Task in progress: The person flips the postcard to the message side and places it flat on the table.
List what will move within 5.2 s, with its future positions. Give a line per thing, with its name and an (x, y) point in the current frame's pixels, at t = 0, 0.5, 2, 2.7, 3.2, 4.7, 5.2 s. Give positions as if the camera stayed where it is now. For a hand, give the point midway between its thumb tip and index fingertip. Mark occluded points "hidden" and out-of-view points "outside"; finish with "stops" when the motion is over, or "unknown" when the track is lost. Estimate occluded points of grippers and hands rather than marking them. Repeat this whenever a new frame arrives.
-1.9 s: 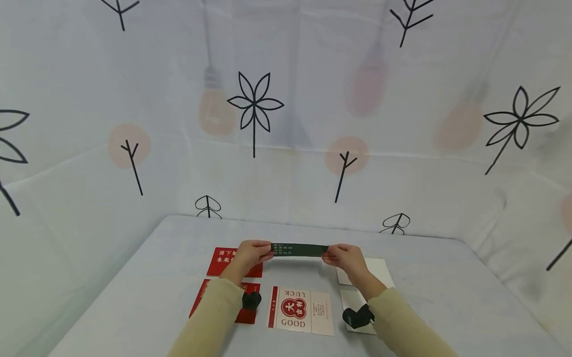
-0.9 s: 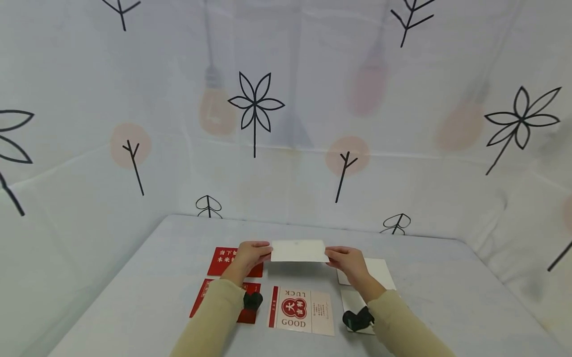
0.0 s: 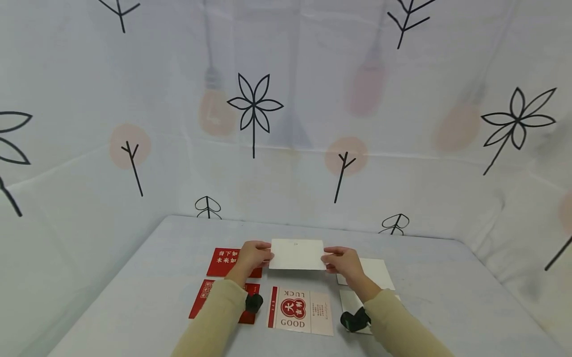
dark green postcard with white back: (297, 254) (296, 257) (296, 266) stops
left hand: (280, 251) (281, 256) (281, 263) (282, 260) (282, 262) (282, 293) (281, 301)
right hand: (332, 256) (330, 261) (330, 272) (330, 267) (327, 268) (333, 302) (336, 310)

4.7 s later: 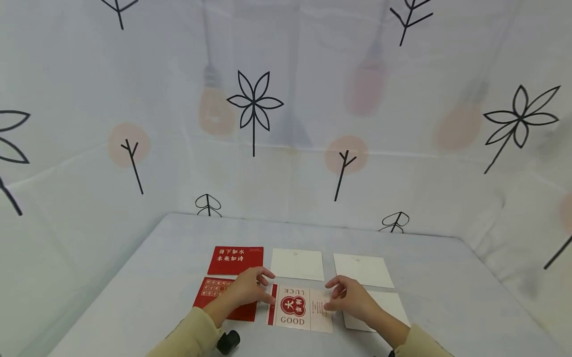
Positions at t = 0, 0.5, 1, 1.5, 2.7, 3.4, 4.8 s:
pink GOOD LUCK postcard: (300, 308) (300, 308) (300, 307) (300, 306) (298, 290) stops
left hand: (282, 291) (281, 299) (280, 300) (283, 298) (276, 286) (276, 279) (277, 281)
right hand: (333, 300) (336, 308) (337, 309) (338, 308) (335, 294) (337, 286) (334, 290)

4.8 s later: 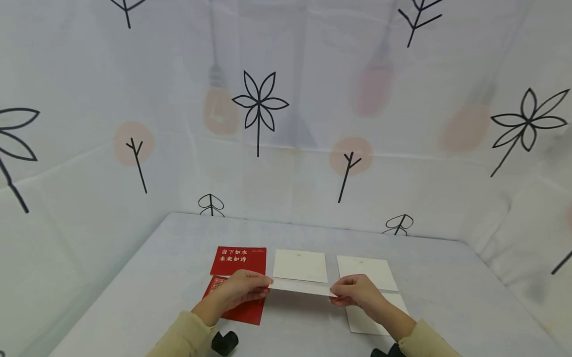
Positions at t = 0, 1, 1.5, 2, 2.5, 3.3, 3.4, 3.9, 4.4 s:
pink GOOD LUCK postcard: (301, 288) (302, 300) (303, 304) (303, 306) (303, 309) (302, 301) stops
left hand: (280, 282) (280, 295) (280, 297) (280, 298) (279, 298) (266, 279) (263, 277) (248, 264) (237, 256)
right hand: (338, 292) (339, 300) (339, 302) (339, 303) (339, 299) (324, 285) (321, 284) (308, 277) (300, 270)

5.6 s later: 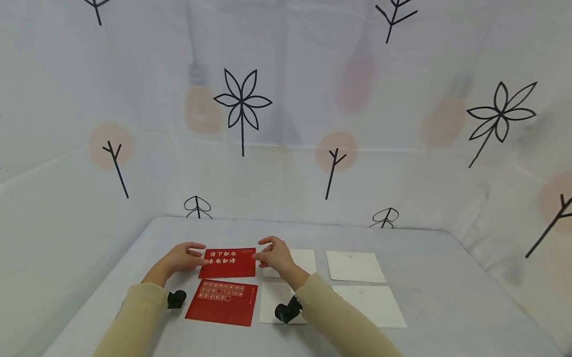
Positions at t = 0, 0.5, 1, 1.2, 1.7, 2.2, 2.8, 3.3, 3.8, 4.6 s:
red postcard with white calligraphy: (229, 263) (229, 262) (229, 262) (229, 262) (229, 259) (226, 251) (225, 247) (225, 246) (224, 248) (227, 255)
left hand: (213, 255) (212, 261) (212, 263) (212, 263) (212, 256) (208, 249) (205, 246) (206, 245) (206, 246) (208, 257)

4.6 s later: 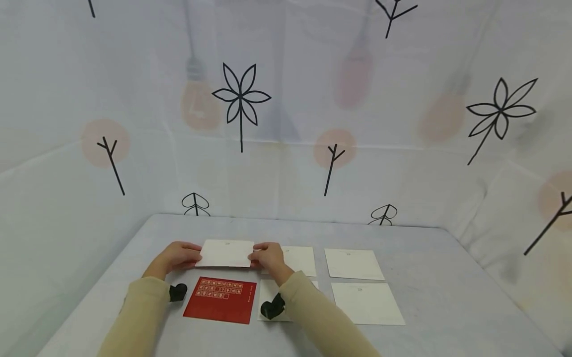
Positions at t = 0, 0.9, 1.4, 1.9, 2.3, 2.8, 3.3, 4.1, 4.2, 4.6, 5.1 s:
left hand: (206, 256) (206, 260) (206, 258) (205, 258) (211, 261) (209, 273) (203, 292) (202, 294) (202, 293) (204, 288) (203, 283)
right hand: (258, 254) (258, 259) (259, 256) (259, 253) (256, 260) (253, 273) (254, 293) (257, 298) (257, 298) (258, 297) (259, 290)

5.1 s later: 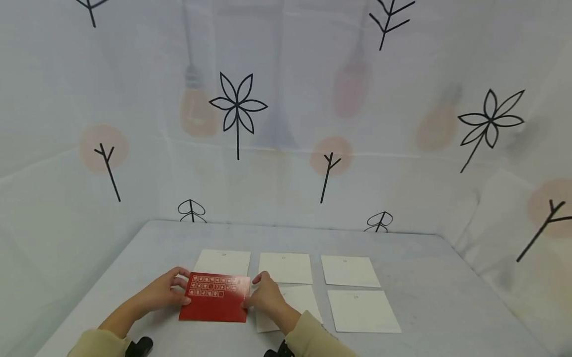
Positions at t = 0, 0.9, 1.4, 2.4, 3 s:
red postcard with boxed characters: (214, 297) (210, 278) (209, 281) (205, 295) (207, 303)
left hand: (198, 290) (186, 280) (183, 284) (183, 292) (185, 302)
right hand: (254, 296) (249, 277) (247, 283) (246, 293) (246, 300)

